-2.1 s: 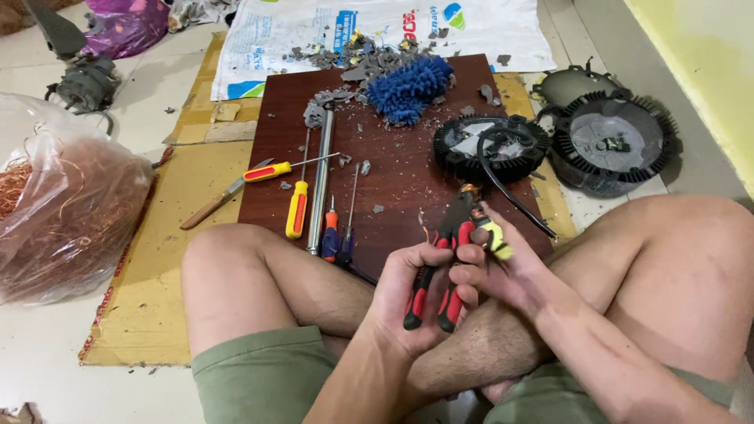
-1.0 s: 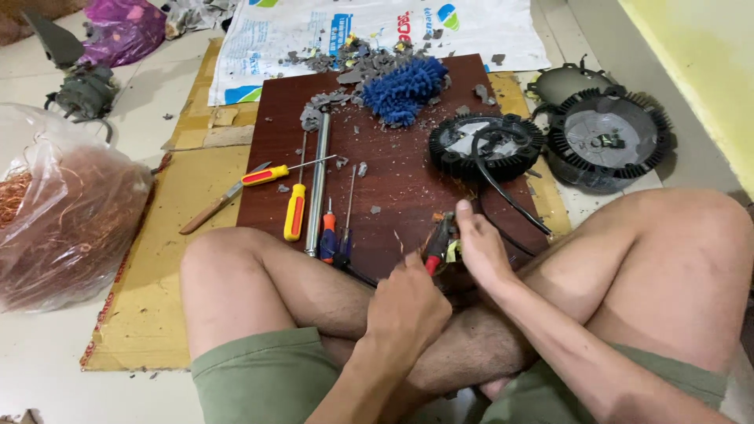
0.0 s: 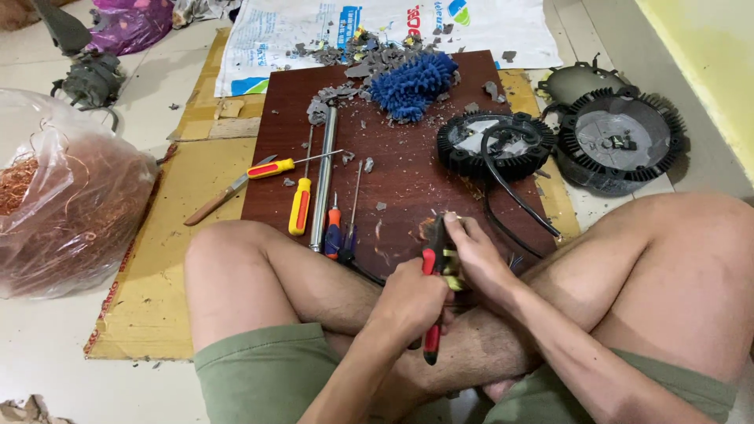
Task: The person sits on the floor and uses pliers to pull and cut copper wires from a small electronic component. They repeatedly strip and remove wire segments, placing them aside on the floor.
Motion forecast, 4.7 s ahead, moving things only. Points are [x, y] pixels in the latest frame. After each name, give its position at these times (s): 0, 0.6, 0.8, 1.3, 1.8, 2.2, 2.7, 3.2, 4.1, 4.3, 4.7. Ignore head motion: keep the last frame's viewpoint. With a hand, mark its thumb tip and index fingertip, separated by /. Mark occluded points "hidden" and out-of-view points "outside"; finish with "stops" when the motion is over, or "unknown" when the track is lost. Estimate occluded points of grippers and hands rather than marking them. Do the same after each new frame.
red and black pliers: [434, 273] [431, 271] [435, 263] [418, 271] [403, 244] stops
small transformer with yellow tape: [450, 256] [468, 240] [486, 228] [495, 227] [456, 237] [442, 252] [439, 264] [440, 264] [443, 272] stops
twisted copper wire strand: hidden hidden hidden [444, 220] [436, 253] [429, 285] [419, 331] [407, 337] [408, 322] [404, 320] [412, 324]
left hand: [451, 296]/[451, 294] [440, 266]/[457, 252] [433, 260]/[453, 247] [424, 294]/[425, 289] [427, 246]/[426, 213] [421, 249]/[415, 251] [407, 259]/[421, 263] [415, 252]/[420, 263] [425, 248]/[426, 259] [428, 253]/[431, 264] [435, 258]/[437, 263]
right hand: [438, 214]/[439, 226] [466, 209]/[456, 244] [485, 209]/[470, 231] [514, 201]/[486, 215] [436, 233]/[435, 226] [439, 246]/[438, 258] [430, 256]/[424, 259] [420, 255]/[416, 258] [424, 225]/[426, 244] [424, 227]/[431, 254] [430, 233]/[441, 262]

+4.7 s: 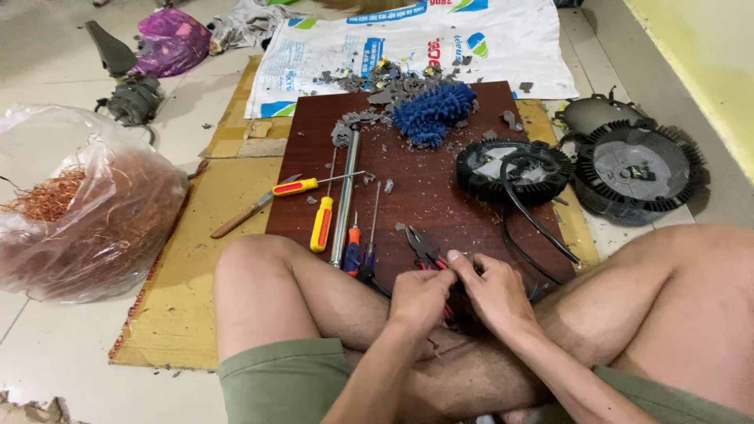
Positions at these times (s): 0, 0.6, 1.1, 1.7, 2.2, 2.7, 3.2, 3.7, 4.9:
red and black pliers: [435, 261] [435, 261] [435, 261] [435, 261] [435, 261] [435, 261] [435, 261] [435, 261] [471, 267]
small transformer with yellow tape: [462, 294] [476, 280] [450, 279] [445, 279] [468, 275] [464, 267] [487, 258] [485, 255] [516, 247]
twisted copper wire strand: [432, 345] [428, 346] [420, 335] [417, 344] [437, 347] [439, 342] [446, 289] [454, 244] [459, 218]
left hand: [457, 280]/[458, 285] [460, 278]/[458, 285] [420, 265]/[428, 283] [434, 273]/[435, 288] [446, 272]/[444, 278] [462, 262]/[459, 274] [458, 251]/[460, 271] [434, 246]/[429, 231] [460, 281]/[447, 282]
right hand: [454, 255]/[463, 284] [462, 243]/[461, 278] [431, 284]/[438, 265] [433, 286]/[451, 276] [451, 266]/[465, 277] [469, 248]/[469, 269] [491, 232]/[477, 257] [485, 243]/[480, 238] [530, 220]/[513, 230]

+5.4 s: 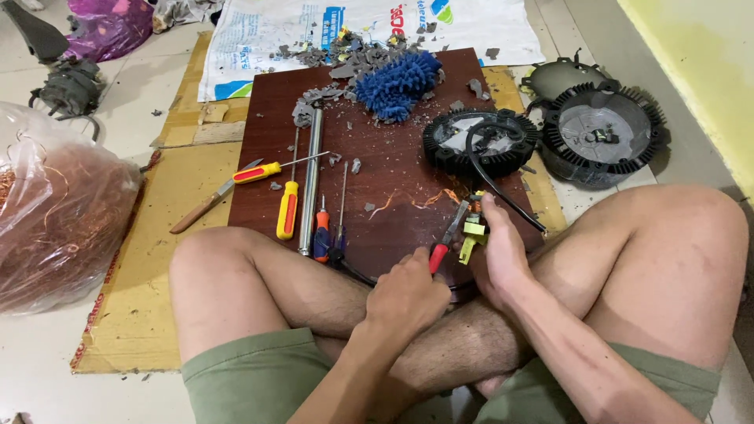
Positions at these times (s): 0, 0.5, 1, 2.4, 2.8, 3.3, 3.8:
red and black pliers: [439, 253] [448, 249] [446, 267] [396, 267] [386, 281] [385, 289] [372, 299]
small transformer with yellow tape: [475, 225] [473, 221] [480, 217] [466, 225] [463, 237] [453, 245] [457, 248]
twisted copper wire strand: [418, 201] [418, 205] hidden [407, 218] [409, 210] [397, 222] [401, 227]
left hand: [433, 279]/[427, 266] [457, 268]/[445, 267] [460, 255]/[479, 259] [429, 288]/[422, 283] [431, 301]/[416, 284] [427, 313]/[412, 293] [420, 312]/[413, 294]
right hand: [484, 186]/[480, 198] [490, 189]/[480, 210] [486, 195]/[481, 229] [471, 206]/[466, 216] [468, 221]/[459, 219] [445, 221]/[437, 227] [452, 214]/[442, 227]

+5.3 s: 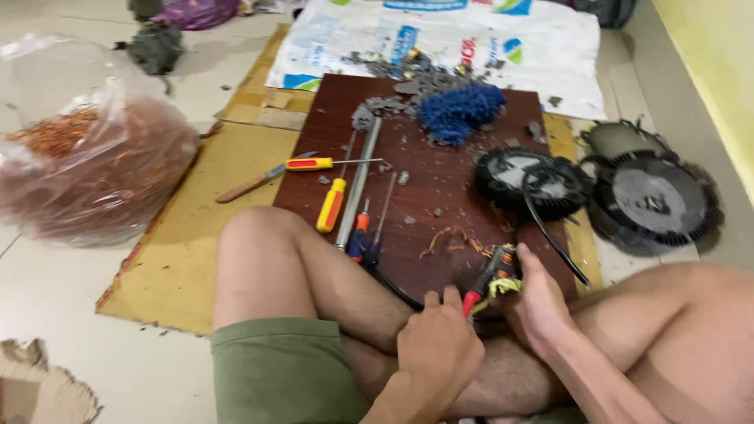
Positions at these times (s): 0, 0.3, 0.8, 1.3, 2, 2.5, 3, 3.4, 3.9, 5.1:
red and black pliers: [471, 299] [474, 297] [476, 299] [486, 318] [478, 309] [473, 300] [459, 299] [468, 304] [486, 298] [435, 234]
small transformer with yellow tape: [504, 272] [510, 269] [516, 275] [520, 274] [507, 263] [505, 260] [489, 256] [495, 257] [517, 257] [504, 245]
twisted copper wire strand: [454, 239] [473, 223] [493, 254] hidden hidden hidden hidden hidden hidden hidden
left hand: [467, 318]/[454, 306] [471, 318]/[458, 302] [473, 319]/[458, 303] [505, 317]/[505, 330] [496, 302]/[510, 309] [489, 295]/[489, 308] [473, 295]/[473, 305] [485, 297]/[488, 303] [498, 281]/[520, 290] [508, 245]/[480, 242]
right hand: [521, 244]/[500, 253] [530, 248]/[505, 250] [548, 236]/[532, 279] [550, 232]/[532, 247] [515, 244]/[502, 283] [532, 235]/[515, 241] [529, 239]/[518, 271] [491, 255]/[490, 274] [536, 242]/[519, 277] [499, 260]/[503, 245]

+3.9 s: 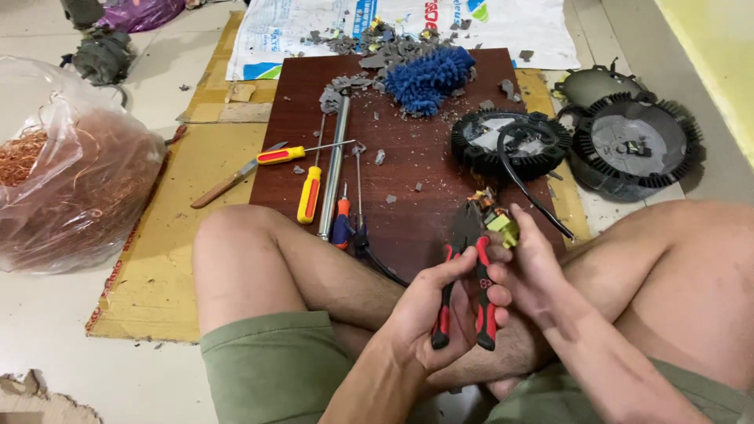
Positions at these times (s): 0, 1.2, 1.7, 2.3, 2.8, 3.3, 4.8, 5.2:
red and black pliers: [467, 266] [415, 209] stops
small transformer with yellow tape: [496, 220] [481, 210] [408, 262] [404, 258] [410, 264] [416, 265] [416, 237] [412, 244]
twisted copper wire strand: hidden hidden hidden [530, 260] [533, 260] [529, 257] [544, 217] [555, 233]
left hand: [475, 247]/[497, 253] [482, 210]/[457, 211] [420, 247]/[424, 251] [416, 243]/[417, 259] [421, 249]/[429, 260] [424, 251]/[434, 263] [436, 235]/[428, 247] [429, 216]/[433, 235]
right hand: [513, 203]/[500, 241] [477, 226]/[481, 211] [422, 240]/[415, 230] [420, 246]/[422, 261] [428, 255]/[421, 256] [429, 255]/[428, 259] [453, 218]/[447, 225] [428, 210]/[437, 221]

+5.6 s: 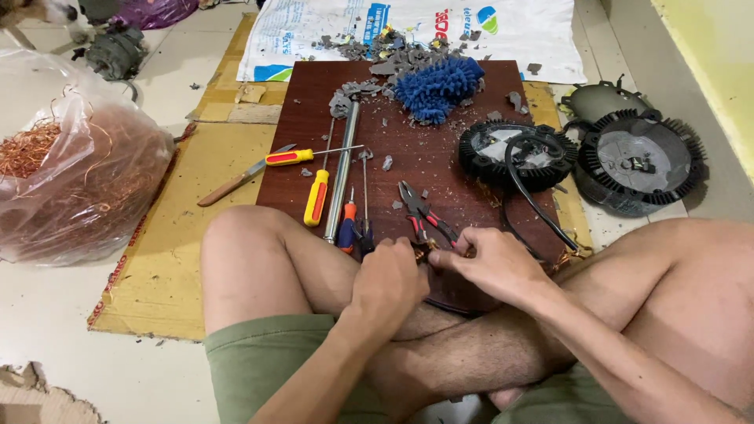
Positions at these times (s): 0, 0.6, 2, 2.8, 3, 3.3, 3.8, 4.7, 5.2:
small transformer with yellow tape: [419, 251] [415, 217] hidden [374, 232] [374, 232] [374, 232] [374, 232] [374, 232] [381, 230]
twisted copper wire strand: [565, 257] [564, 254] [432, 216] [417, 259] [318, 232] [139, 228] [130, 254] [114, 303] [114, 303]
left hand: [414, 269]/[405, 257] [428, 232]/[405, 217] [392, 210]/[401, 223] [448, 267]/[436, 248] [332, 213]/[338, 218] [113, 207]/[129, 218] [53, 174]/[69, 170] [384, 256]/[379, 255] [392, 247]/[359, 216]
right hand: [433, 258]/[458, 267] [451, 238]/[458, 264] [488, 177]/[456, 209] [440, 214]/[428, 238] [459, 234]/[461, 229] [444, 246]/[439, 258] [442, 248]/[436, 259] [438, 267]/[442, 244] [444, 266]/[450, 250]

